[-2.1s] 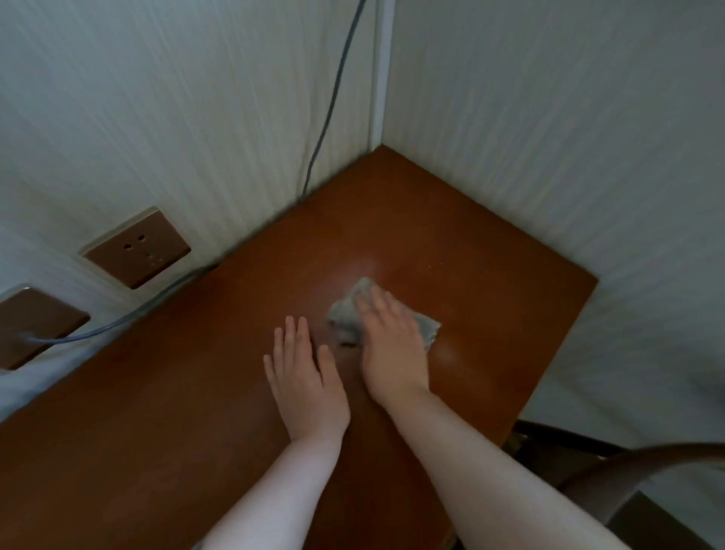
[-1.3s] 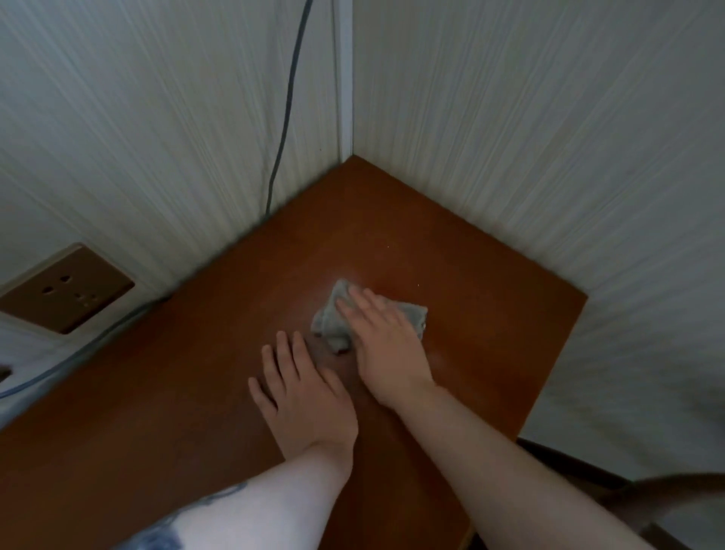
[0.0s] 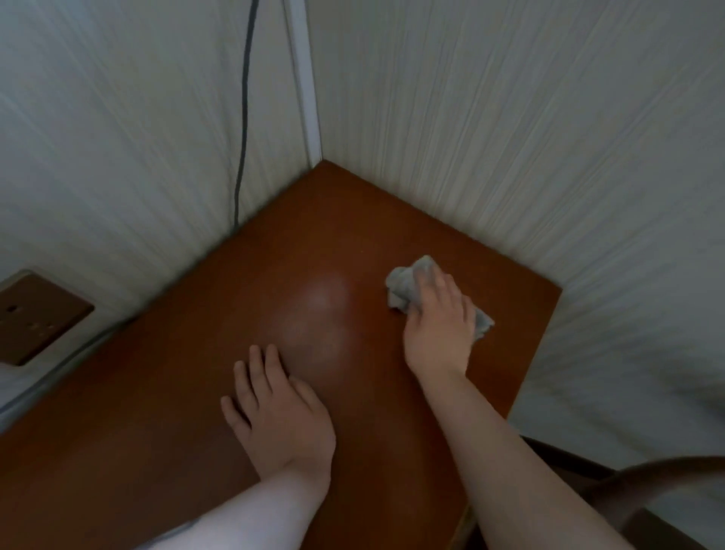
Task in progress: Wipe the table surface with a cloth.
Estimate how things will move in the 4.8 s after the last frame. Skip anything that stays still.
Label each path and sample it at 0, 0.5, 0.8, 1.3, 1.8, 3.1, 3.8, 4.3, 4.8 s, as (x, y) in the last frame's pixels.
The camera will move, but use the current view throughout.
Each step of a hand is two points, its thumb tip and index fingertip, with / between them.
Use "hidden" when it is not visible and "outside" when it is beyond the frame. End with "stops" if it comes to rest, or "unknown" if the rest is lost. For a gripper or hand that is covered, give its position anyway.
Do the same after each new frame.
small grey cloth: (433, 297) (397, 275) (329, 251) (420, 254) (350, 418) (274, 306) (168, 327) (68, 431) (59, 475)
left hand: (288, 377)/(265, 346) (285, 378)/(267, 347) (290, 378)/(270, 351) (291, 379)/(267, 348) (264, 392)/(253, 356) (128, 430)/(114, 401) (120, 431)/(102, 404) outside outside
right hand: (417, 306)/(420, 270) (381, 284)/(388, 248) (324, 264)/(313, 225) (408, 264)/(411, 230) (323, 466)/(308, 407) (261, 325)/(256, 288) (167, 343)/(135, 316) (69, 471)/outside (40, 512)/(24, 472)

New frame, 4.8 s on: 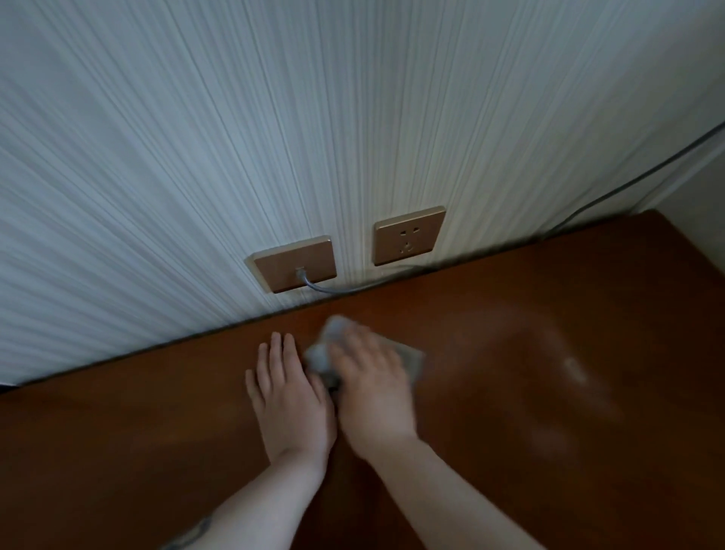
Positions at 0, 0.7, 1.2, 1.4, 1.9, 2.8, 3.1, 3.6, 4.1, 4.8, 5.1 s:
small grey cloth: (360, 355) (476, 347) (542, 447) (490, 454) (631, 489) (664, 412) (708, 423) (584, 304) (592, 261) outside outside
left hand: (302, 368)/(286, 338) (300, 369)/(286, 338) (378, 391)/(373, 351) (408, 398)/(407, 360) (514, 431)/(508, 389) (558, 385)/(558, 347) (575, 337)/(566, 301) (546, 315)/(520, 280) (542, 319)/(515, 289) (530, 322)/(516, 286) (532, 319)/(518, 286)
right hand: (345, 373)/(339, 337) (459, 359)/(464, 317) (516, 457)/(524, 408) (464, 472)/(457, 419) (608, 508)/(612, 452) (650, 422)/(655, 375) (675, 419)/(679, 382) (566, 318)/(544, 284) (576, 269)/(577, 238) outside (699, 425)/(713, 387)

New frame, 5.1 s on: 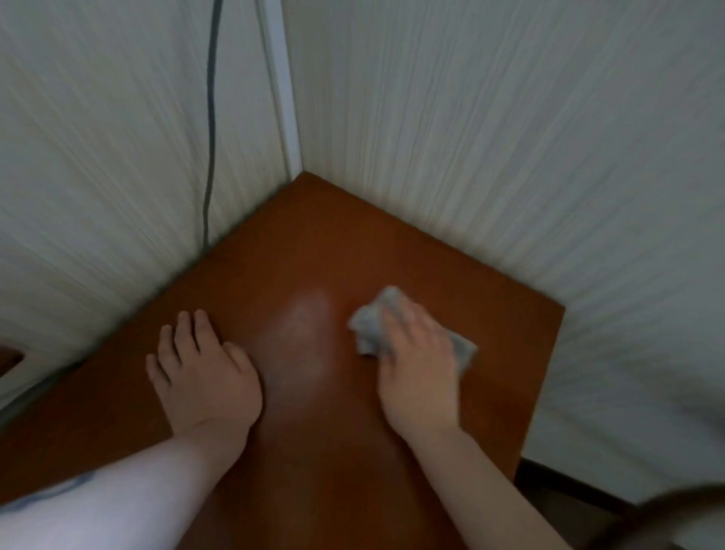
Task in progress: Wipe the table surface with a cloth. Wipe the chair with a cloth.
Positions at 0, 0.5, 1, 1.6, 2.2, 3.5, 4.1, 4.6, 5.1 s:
small grey cloth: (406, 332) (422, 319) (484, 306) (526, 351) outside outside outside outside hidden
left hand: (224, 347)/(197, 319) (388, 360)/(377, 324) (422, 384)/(392, 334) (417, 381)/(392, 334) outside outside outside unknown
right hand: (391, 351)/(389, 309) (407, 332)/(395, 289) (475, 318)/(462, 281) (513, 356)/(527, 318) outside/(269, 529) outside outside outside unknown

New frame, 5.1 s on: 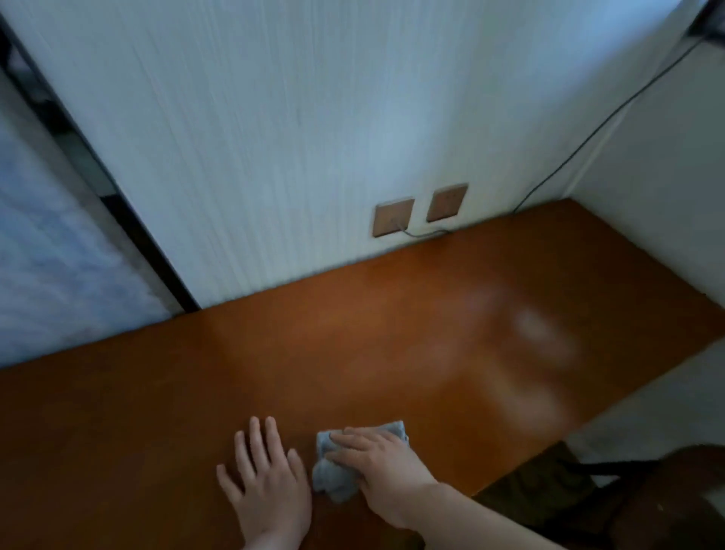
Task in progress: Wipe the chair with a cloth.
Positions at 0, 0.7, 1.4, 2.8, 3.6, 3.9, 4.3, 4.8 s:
small grey cloth: (356, 456) (452, 372) (476, 373) outside outside outside outside (642, 549)
left hand: (300, 458)/(272, 427) (447, 364)/(435, 339) (473, 335)/(469, 339) outside outside/(652, 516) (599, 493)/(606, 462) (604, 505)/(617, 491) (616, 514)/(625, 510)
right hand: (361, 468)/(323, 443) (470, 380)/(441, 345) (549, 364)/(538, 334) outside outside outside outside/(670, 544) outside/(603, 522)

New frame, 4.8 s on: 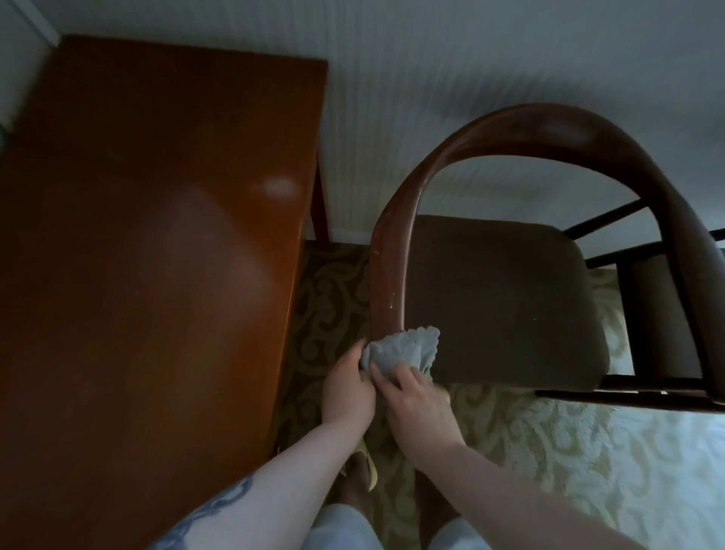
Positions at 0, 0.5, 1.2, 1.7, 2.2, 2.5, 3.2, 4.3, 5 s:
small grey cloth: (401, 355) (394, 315) (396, 263) (393, 284) (395, 239) (395, 256) (399, 224) (395, 264) (397, 230)
left hand: (370, 355)/(376, 338) (358, 348)/(370, 341) (339, 356)/(337, 365) (344, 341)/(347, 350) (350, 295)/(358, 304) (353, 292)/(356, 301) (356, 296)/(377, 299) (361, 306)/(375, 304) (359, 276)/(362, 286)
right hand: (382, 419)/(370, 371) (406, 367)/(378, 334) (396, 294)/(365, 265) (409, 314)/(365, 297) (408, 258)/(368, 241) (392, 285)/(356, 262) (395, 244)/(365, 222) (412, 290)/(376, 270) (399, 256)/(364, 231)

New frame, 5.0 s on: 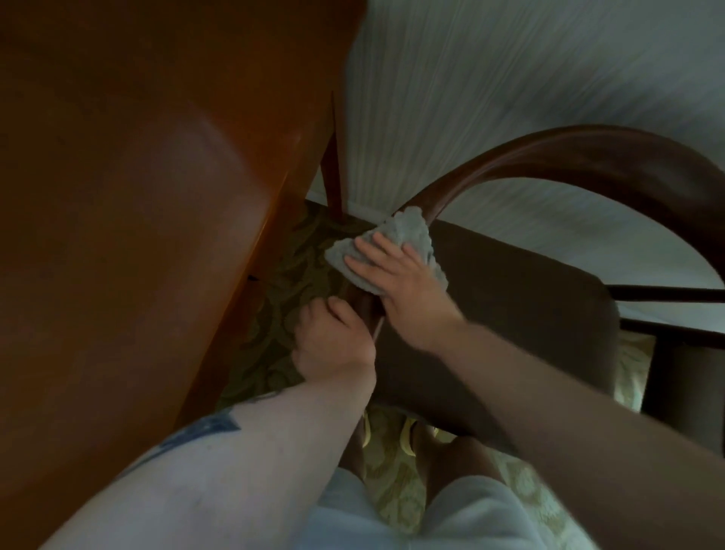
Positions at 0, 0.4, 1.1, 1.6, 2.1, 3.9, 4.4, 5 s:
small grey cloth: (390, 254) (382, 260) (368, 313) (360, 350) (386, 256) (405, 234) (389, 250) (415, 227)
left hand: (329, 297)/(333, 305) (353, 295)/(346, 301) (344, 304)/(361, 299) (331, 322)/(353, 332) (334, 317)/(353, 325) (329, 294)/(335, 309) (323, 291)/(339, 311) (328, 295)/(339, 308)
right hand: (384, 286)/(347, 246) (376, 297)/(337, 265) (364, 349)/(350, 303) (369, 397)/(333, 354) (399, 286)/(359, 244) (391, 273)/(370, 220) (397, 279)/(382, 248) (414, 220)/(401, 201)

